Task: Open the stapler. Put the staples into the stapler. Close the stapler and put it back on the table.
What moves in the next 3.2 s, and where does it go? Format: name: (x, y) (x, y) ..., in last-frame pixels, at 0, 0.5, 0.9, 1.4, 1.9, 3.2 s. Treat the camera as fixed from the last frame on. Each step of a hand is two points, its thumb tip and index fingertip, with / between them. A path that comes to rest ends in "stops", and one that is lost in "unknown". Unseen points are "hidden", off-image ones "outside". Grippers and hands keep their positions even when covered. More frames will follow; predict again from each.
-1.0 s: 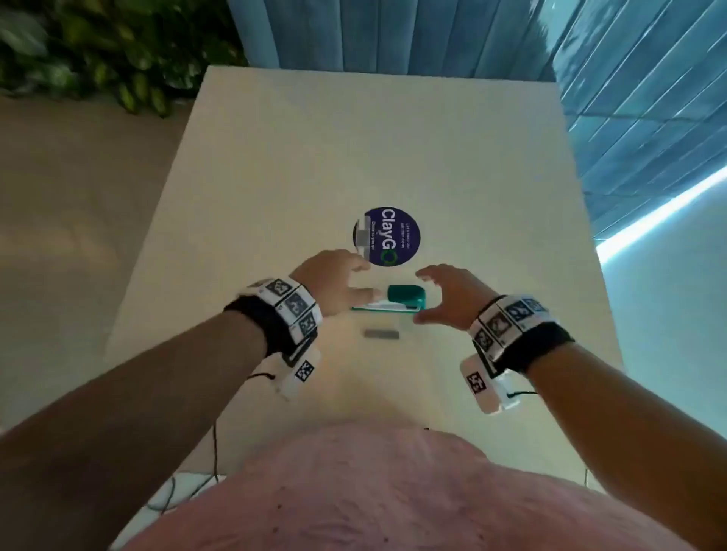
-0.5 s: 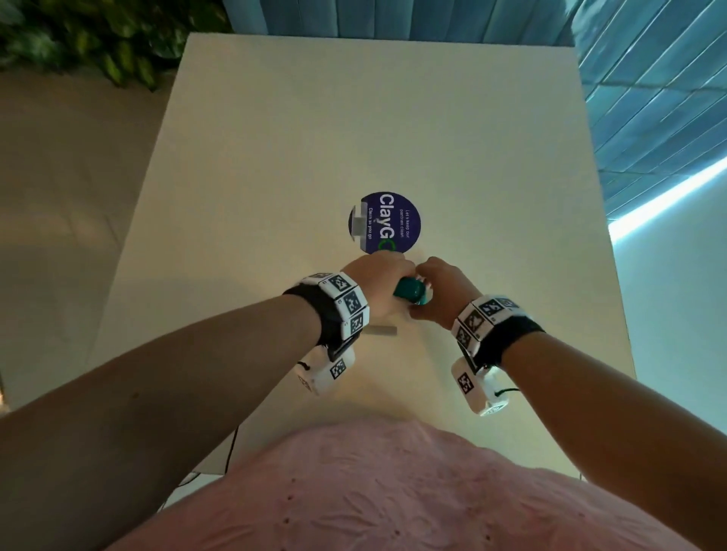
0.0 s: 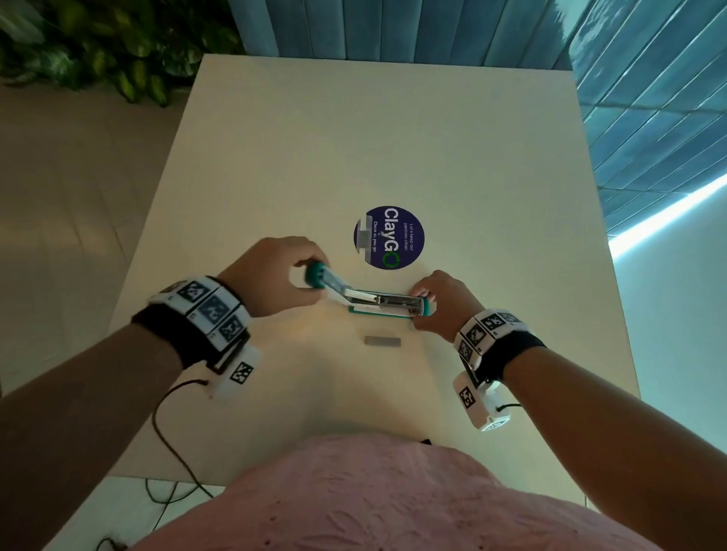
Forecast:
teal stapler: (373, 301) (358, 300) (357, 301) (354, 300) (353, 301) (403, 302)
left hand: (320, 295)/(327, 272) (295, 310)/(299, 296) (297, 310)/(298, 292) (298, 310)/(299, 294) (298, 310)/(299, 293) (405, 315)/(407, 292)
right hand: (414, 323)/(411, 301) (411, 318)/(405, 293) (379, 349)/(373, 341) (393, 299)/(388, 299) (389, 297)/(382, 301) (412, 323)/(409, 300)

